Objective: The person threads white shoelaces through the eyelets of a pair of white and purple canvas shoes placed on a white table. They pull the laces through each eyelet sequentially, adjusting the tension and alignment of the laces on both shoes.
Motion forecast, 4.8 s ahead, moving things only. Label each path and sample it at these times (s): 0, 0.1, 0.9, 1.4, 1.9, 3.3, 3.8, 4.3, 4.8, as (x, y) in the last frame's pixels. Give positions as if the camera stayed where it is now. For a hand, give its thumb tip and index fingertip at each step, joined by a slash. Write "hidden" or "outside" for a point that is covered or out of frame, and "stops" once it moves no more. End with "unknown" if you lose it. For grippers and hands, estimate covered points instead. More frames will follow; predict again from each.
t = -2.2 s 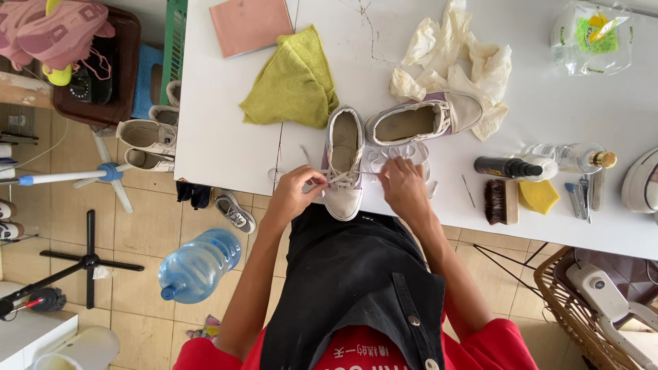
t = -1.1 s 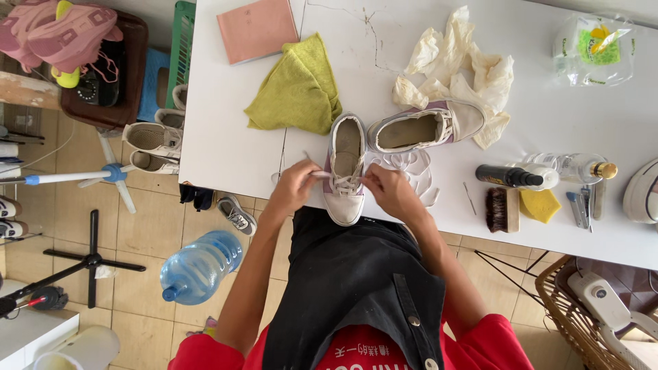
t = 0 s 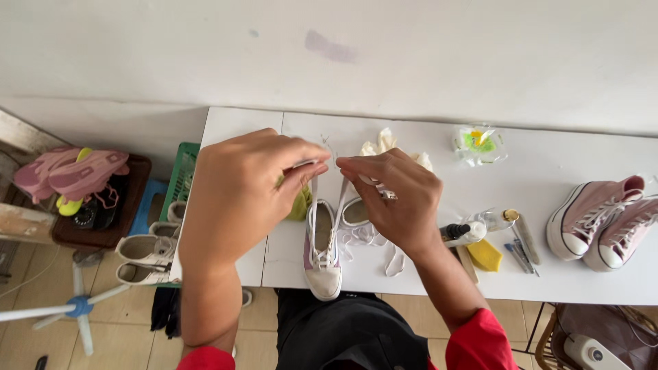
white shoelace: (323, 257) (321, 264) (321, 281) (324, 278) (310, 246) (316, 256) (314, 251) (318, 252) (318, 255)
left hand: (328, 168)/(326, 157) (329, 170)/(319, 134) (340, 148)/(328, 137) (340, 140)/(330, 138) (285, 260)/(281, 263) (313, 249)/(311, 243) (257, 292)/(255, 284) (297, 274)/(293, 279) (305, 252)/(301, 245)
right hand: (349, 168)/(343, 165) (350, 161)/(353, 150) (365, 140)/(371, 136) (370, 130)/(371, 132) (357, 186)/(355, 178) (315, 243)/(317, 245) (325, 257)/(329, 252) (334, 251)/(334, 247) (335, 253)/(330, 248)

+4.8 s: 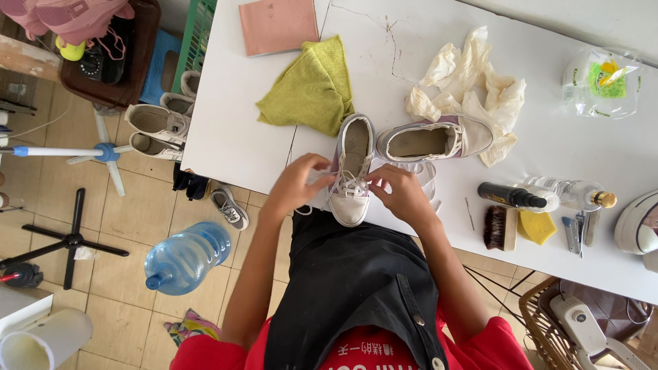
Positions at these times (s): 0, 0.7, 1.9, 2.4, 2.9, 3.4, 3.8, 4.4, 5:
left hand: (335, 180)/(332, 168) (339, 187)/(331, 165) (358, 239)/(362, 220) (346, 215)/(354, 171) (358, 193)/(363, 183) (366, 176)/(364, 176) (362, 173)/(361, 173) (361, 170)/(358, 171) (356, 178)/(350, 178)
right hand: (369, 188)/(365, 181) (355, 182)/(350, 172) (356, 231)/(358, 230) (355, 208)/(357, 206) (359, 188)/(358, 186) (369, 177)/(370, 173) (372, 169)/(370, 167) (373, 176)/(375, 172) (421, 202)/(430, 205)

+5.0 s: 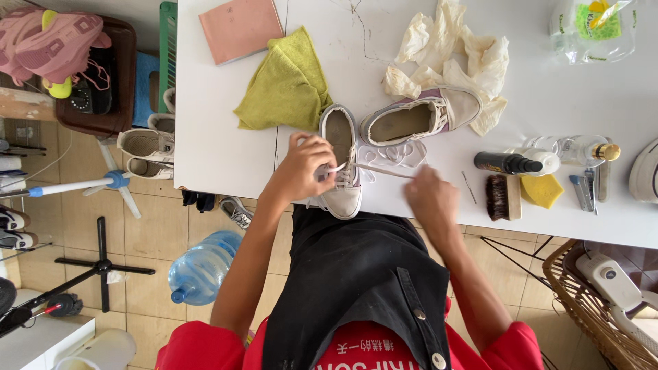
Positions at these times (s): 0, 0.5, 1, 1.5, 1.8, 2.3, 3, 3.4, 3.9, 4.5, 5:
white shoelace: (345, 174) (338, 177) (340, 180) (337, 175) (336, 177) (320, 220) (326, 288) (320, 304) (328, 203) (333, 176) (327, 186)
left hand: (338, 172)/(332, 173) (313, 185)/(310, 187) (325, 179)/(319, 180) (321, 178)/(318, 168) (318, 173)/(323, 178) (254, 219)/(273, 205) (333, 138)/(286, 119) (320, 135)/(283, 122) (282, 220)/(280, 214) (335, 190)/(334, 182) (325, 175)/(325, 176)
right hand: (412, 185)/(422, 186) (393, 175)/(398, 176) (364, 175)/(370, 174) (359, 166)/(363, 164) (357, 172)/(360, 172) (374, 193)/(370, 183) (386, 87)/(402, 69) (407, 99)/(416, 87) (360, 151)/(361, 140) (332, 187)/(333, 178) (330, 180)/(330, 172)

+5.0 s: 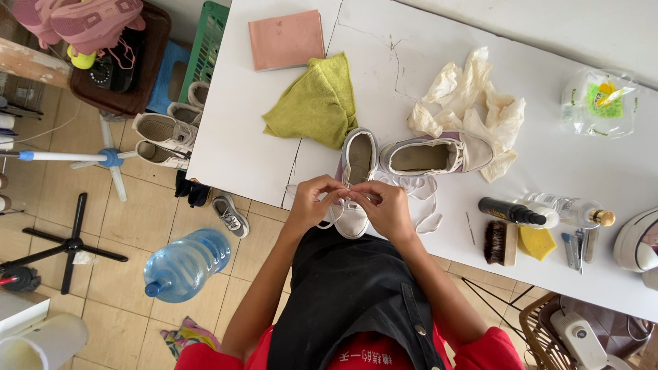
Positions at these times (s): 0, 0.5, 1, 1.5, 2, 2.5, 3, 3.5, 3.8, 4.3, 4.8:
left hand: (349, 190)/(347, 191) (354, 185)/(339, 168) (354, 188)/(346, 163) (349, 188)/(351, 189) (351, 198)/(355, 185) (345, 189)/(338, 196) (345, 181)/(342, 173) (342, 182)/(339, 173) (343, 181)/(341, 170) (348, 192)/(349, 196) (349, 188)/(345, 198)
right hand: (350, 196)/(351, 188) (361, 178)/(363, 180) (351, 181)/(352, 182) (355, 191)/(354, 186) (354, 192)/(351, 191) (355, 191)/(351, 191) (350, 178)/(351, 180) (344, 178)/(346, 180) (347, 179)/(347, 181) (354, 192)/(354, 191) (353, 190)/(350, 188)

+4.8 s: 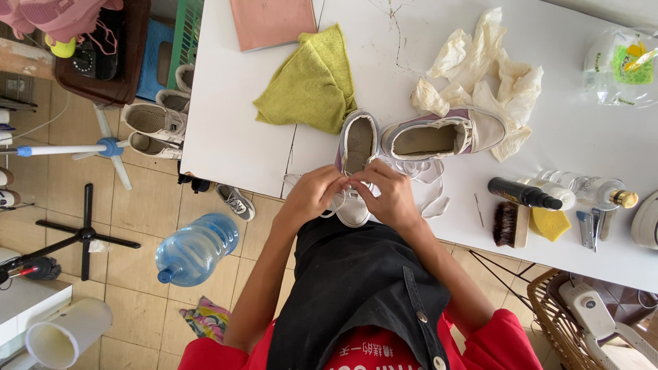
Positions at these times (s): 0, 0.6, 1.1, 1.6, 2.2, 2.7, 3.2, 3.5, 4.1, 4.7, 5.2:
white shoelace: (351, 191) (349, 186) (351, 182) (357, 180) (354, 183) (352, 182) (357, 183) (352, 183) (362, 196) (361, 190) (365, 190)
left hand: (348, 179)/(344, 189) (345, 173)/(342, 162) (255, 154)/(258, 152) (343, 171)/(342, 157) (341, 172)/(344, 164) (328, 166)/(329, 175) (345, 170)/(341, 172) (339, 185)/(336, 164) (356, 248)/(365, 222) (360, 222)/(365, 197) (364, 207)/(368, 191)
right hand: (352, 180)/(350, 178) (347, 166)/(351, 168) (355, 184)/(363, 178) (373, 176)/(374, 170) (365, 177)/(370, 175) (352, 168)/(362, 165) (371, 159)/(371, 162) (355, 181)/(355, 173) (356, 245)/(355, 240) (355, 211)/(350, 210) (366, 202)/(368, 200)

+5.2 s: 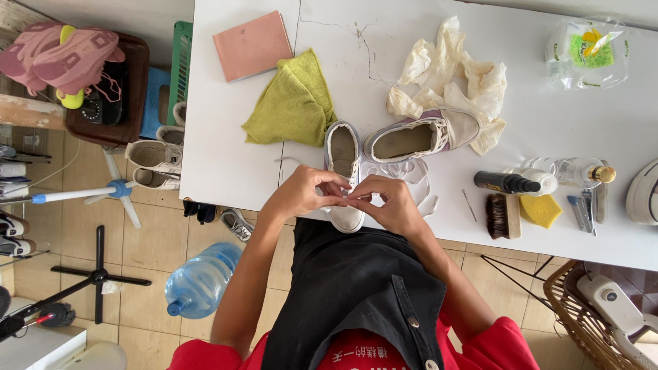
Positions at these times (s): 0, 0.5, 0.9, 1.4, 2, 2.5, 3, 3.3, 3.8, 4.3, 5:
white shoelace: (347, 190) (345, 187) (345, 187) (348, 187) (348, 187) (346, 190) (346, 188) (346, 188) (346, 189) (343, 239) (337, 267)
left hand: (347, 208)/(350, 192) (346, 171)/(346, 174) (338, 169)/(342, 172) (349, 170)/(347, 171) (320, 192)/(311, 194) (331, 190)/(325, 189) (333, 190)/(333, 181) (329, 180)/(328, 172) (303, 189)/(310, 197) (307, 151)/(331, 158) (343, 159)/(338, 148)
right hand: (348, 202)/(349, 199) (362, 169)/(356, 162) (363, 171)/(365, 166) (358, 174)/(358, 172) (381, 214)/(382, 194) (385, 209)/(387, 219) (377, 184)/(383, 187) (357, 178)/(363, 174) (372, 191)/(370, 187) (377, 168)/(367, 167) (381, 149)/(432, 146)

